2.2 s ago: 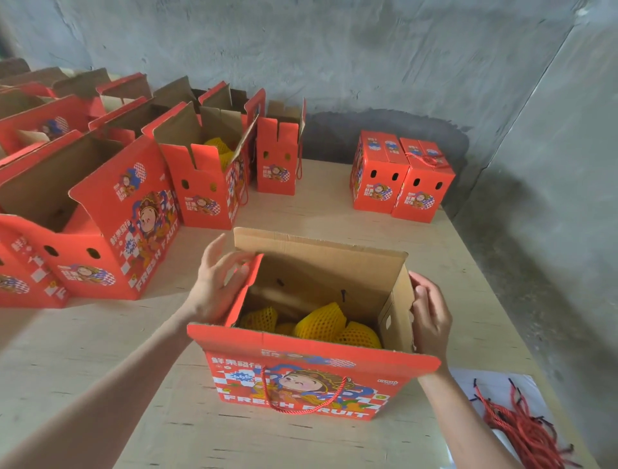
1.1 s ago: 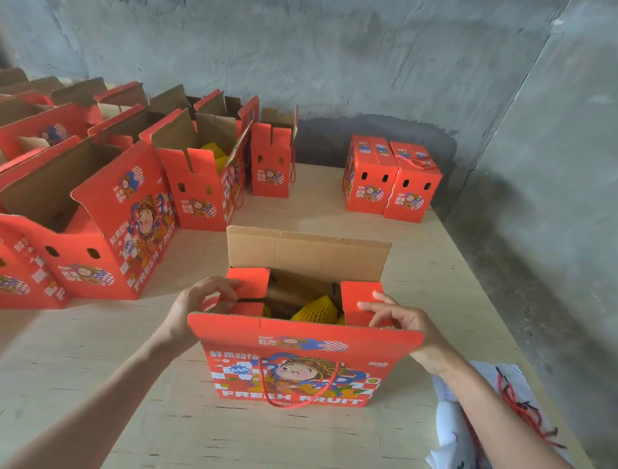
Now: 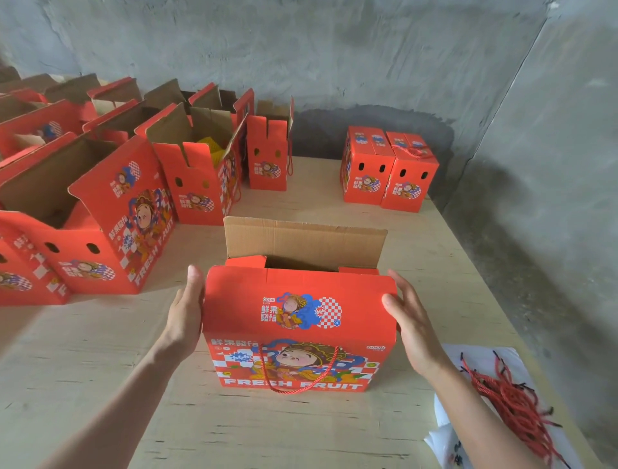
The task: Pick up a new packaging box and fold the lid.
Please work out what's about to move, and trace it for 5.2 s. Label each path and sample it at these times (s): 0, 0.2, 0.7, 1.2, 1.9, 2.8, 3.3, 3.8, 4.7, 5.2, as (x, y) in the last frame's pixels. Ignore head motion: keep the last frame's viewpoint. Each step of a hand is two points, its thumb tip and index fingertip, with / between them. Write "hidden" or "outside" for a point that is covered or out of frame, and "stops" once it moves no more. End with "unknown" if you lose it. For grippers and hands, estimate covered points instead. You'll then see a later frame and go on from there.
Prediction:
left hand: (199, 264)/(234, 279) (233, 269)/(236, 261) (231, 280)/(242, 278) (237, 279)/(239, 286) (230, 284)/(240, 270) (237, 270)/(233, 255) (255, 286)/(246, 252) (255, 283)/(262, 252) (255, 284)/(263, 252) (284, 287)/(276, 252)
right hand: (380, 293)/(381, 268) (380, 293)/(376, 270) (373, 289)/(363, 287) (370, 289)/(364, 290) (367, 297)/(363, 294) (381, 264)/(371, 262) (360, 289)/(352, 272) (356, 290)/(338, 266) (353, 291)/(337, 266) (336, 287)/(325, 262)

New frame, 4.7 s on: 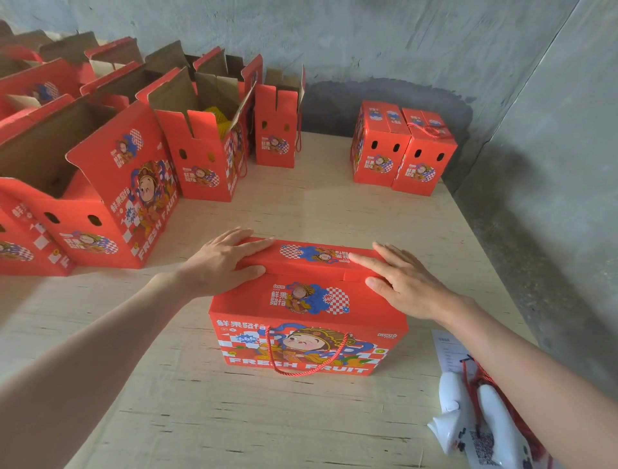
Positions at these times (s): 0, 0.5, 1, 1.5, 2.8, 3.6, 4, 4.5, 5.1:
left hand: (264, 265)/(272, 232) (294, 269)/(286, 233) (272, 268)/(280, 237) (236, 270)/(252, 236) (226, 253)/(224, 270) (242, 251)/(257, 239) (329, 275)/(332, 241) (325, 275)/(340, 246) (319, 273)/(331, 242)
right hand: (365, 276)/(350, 250) (348, 272)/(337, 245) (350, 272)/(337, 244) (355, 273)/(339, 243) (279, 264)/(275, 240) (358, 279)/(355, 256) (384, 282)/(374, 258) (391, 283)/(386, 275) (380, 282)/(382, 263)

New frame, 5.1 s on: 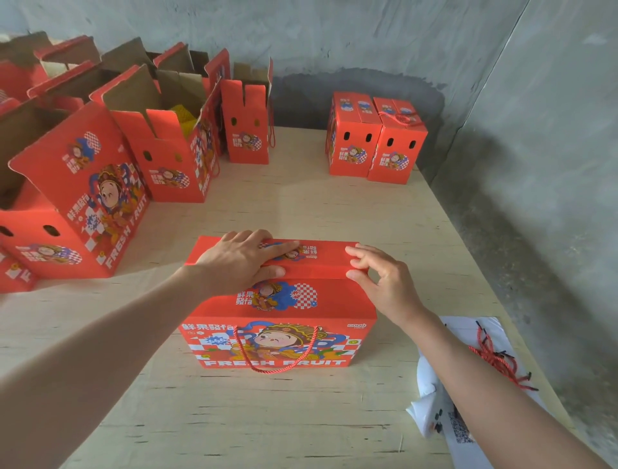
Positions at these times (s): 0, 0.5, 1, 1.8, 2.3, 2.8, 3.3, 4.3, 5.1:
red fruit gift box with rope handles: (279, 302) (276, 300) (289, 297) (278, 297) (278, 299) (283, 298) (284, 298) (282, 289) (283, 291)
left hand: (283, 268)/(298, 236) (310, 325)/(303, 299) (285, 239)/(282, 228) (236, 249)/(253, 237) (256, 343)/(245, 269) (264, 329)/(243, 258) (264, 326)/(245, 251) (211, 248)/(209, 257) (205, 259)/(204, 240)
right hand: (349, 273)/(350, 254) (327, 272)/(323, 244) (300, 306)/(305, 314) (333, 296)/(368, 274) (301, 330)/(319, 268) (303, 264)/(280, 238) (297, 255)/(287, 239) (355, 264)/(350, 269) (348, 268)/(357, 259)

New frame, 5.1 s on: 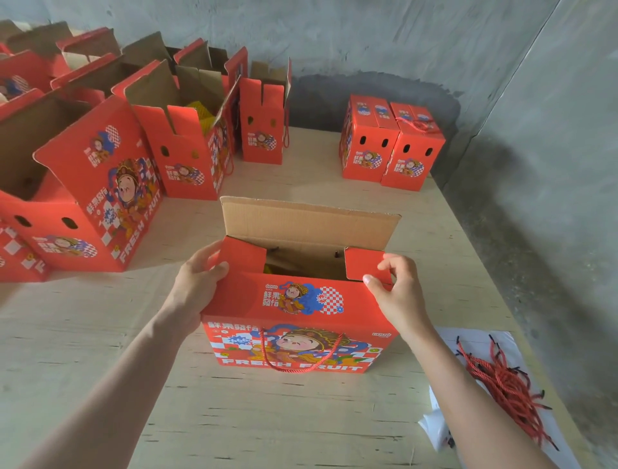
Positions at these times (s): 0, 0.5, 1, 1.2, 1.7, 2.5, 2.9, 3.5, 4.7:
left hand: (224, 260)/(223, 240) (230, 264)/(215, 239) (245, 225)/(210, 187) (226, 213)/(232, 202) (245, 271)/(236, 249) (256, 265)/(260, 235) (291, 269)/(291, 229) (276, 265)/(290, 238) (302, 273)/(303, 238)
right hand: (367, 277)/(377, 268) (373, 267)/(397, 235) (385, 244)/(394, 220) (365, 272)/(390, 220) (363, 275)/(361, 258) (357, 275)/(350, 249) (352, 279)/(352, 255) (341, 272)/(335, 249) (369, 289)/(369, 267)

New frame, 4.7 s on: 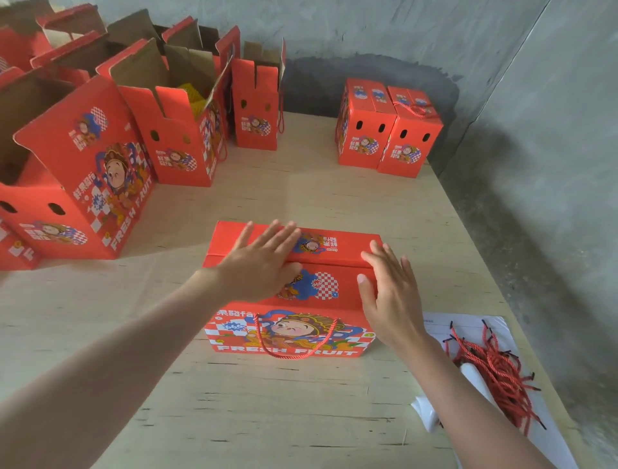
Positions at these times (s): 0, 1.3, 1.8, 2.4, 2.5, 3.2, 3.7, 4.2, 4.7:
red fruit gift box with rope handles: (295, 289) (311, 278) (323, 276) (322, 287) (324, 292) (331, 244) (334, 238) (331, 222) (328, 174)
left hand: (297, 258)/(298, 224) (299, 268)/(277, 228) (263, 242)/(273, 269) (341, 169)/(330, 203) (324, 158)/(311, 200) (321, 252)/(312, 215) (327, 252)/(315, 217) (314, 240)/(300, 210) (301, 207)/(302, 174)
right hand: (364, 275)/(364, 253) (337, 272)/(344, 241) (382, 268)/(371, 300) (298, 219)/(291, 215) (317, 197)/(305, 195) (338, 122)/(333, 123) (339, 141)/(336, 151) (315, 275)/(319, 235) (318, 212)/(312, 173)

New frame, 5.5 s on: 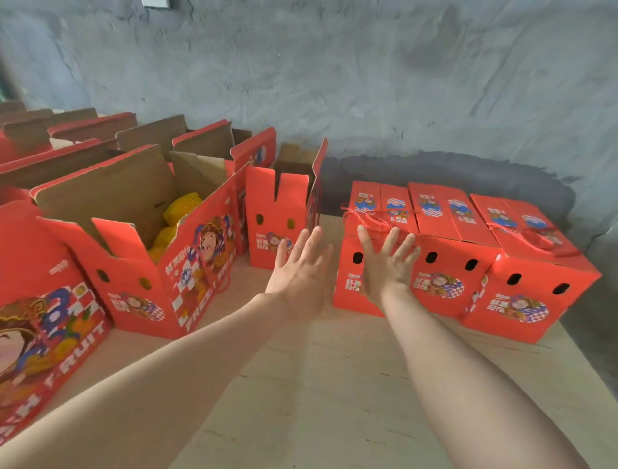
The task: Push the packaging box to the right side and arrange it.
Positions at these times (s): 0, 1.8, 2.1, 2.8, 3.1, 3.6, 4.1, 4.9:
red fruit gift box with netted yellow fruit: (159, 247) (212, 372) (172, 424) outside outside outside outside outside
right hand: (371, 273)/(365, 223) outside/(232, 464) outside outside outside unknown

